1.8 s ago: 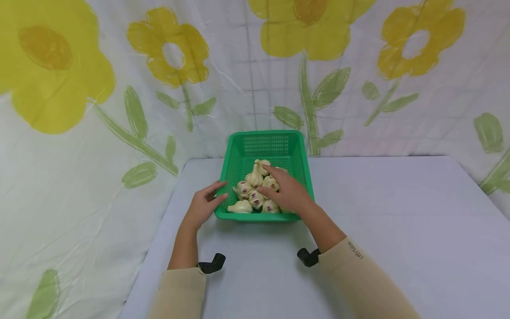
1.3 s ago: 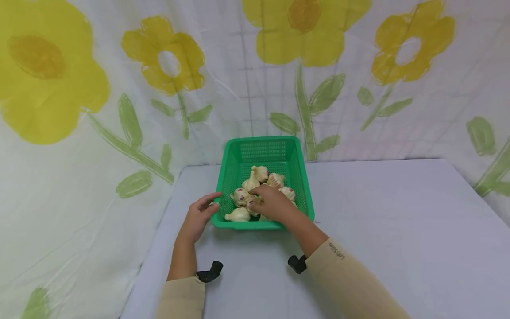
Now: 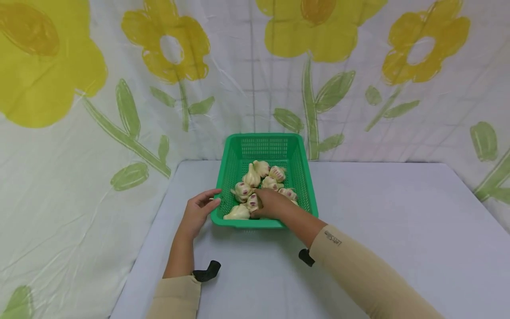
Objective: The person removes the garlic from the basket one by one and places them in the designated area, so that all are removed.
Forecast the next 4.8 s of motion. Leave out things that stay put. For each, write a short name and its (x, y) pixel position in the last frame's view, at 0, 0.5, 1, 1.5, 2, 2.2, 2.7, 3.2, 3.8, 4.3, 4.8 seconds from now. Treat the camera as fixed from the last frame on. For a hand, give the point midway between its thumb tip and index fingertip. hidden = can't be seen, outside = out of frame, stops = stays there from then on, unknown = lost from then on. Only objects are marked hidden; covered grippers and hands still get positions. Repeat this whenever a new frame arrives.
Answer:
garlic bulb with purple marks: (253, 203) (251, 197) (255, 183) (276, 177) (295, 171) (307, 167) (331, 164) (335, 174) (331, 183) stops
right hand: (246, 204) (245, 196) (250, 186) (274, 177) (293, 169) (305, 165) (328, 163) (334, 171) (330, 181) stops

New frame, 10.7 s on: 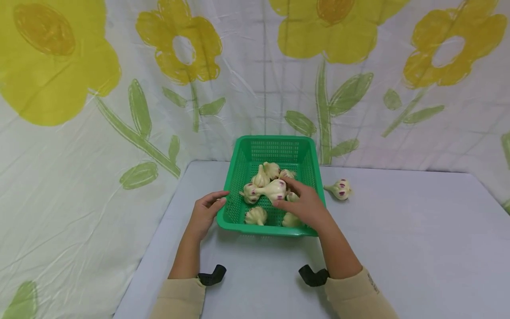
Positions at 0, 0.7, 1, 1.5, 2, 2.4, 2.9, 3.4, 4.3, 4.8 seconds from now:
garlic bulb with purple marks: (276, 191) (301, 179) (329, 172) (373, 176) (371, 186) (367, 190) (365, 191) stops
right hand: (271, 188) (297, 177) (325, 170) (367, 174) (367, 185) (364, 189) (362, 189) stops

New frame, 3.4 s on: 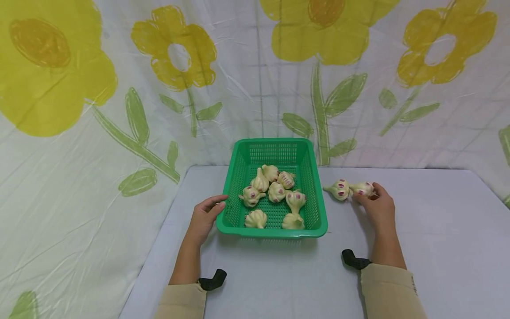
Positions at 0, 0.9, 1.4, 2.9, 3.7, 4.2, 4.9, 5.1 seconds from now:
right hand: (360, 187) (359, 187) (359, 187) (336, 167) (251, 186) (244, 200) (248, 209) (247, 213)

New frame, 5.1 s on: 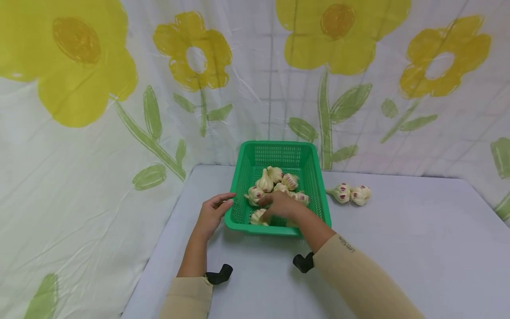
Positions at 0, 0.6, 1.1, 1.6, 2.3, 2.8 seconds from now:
garlic bulb with purple marks: (260, 218) (258, 218) (256, 212) (256, 199) (300, 178) (329, 180)
right hand: (253, 211) (252, 218) (250, 209) (251, 196) (295, 173) (325, 176)

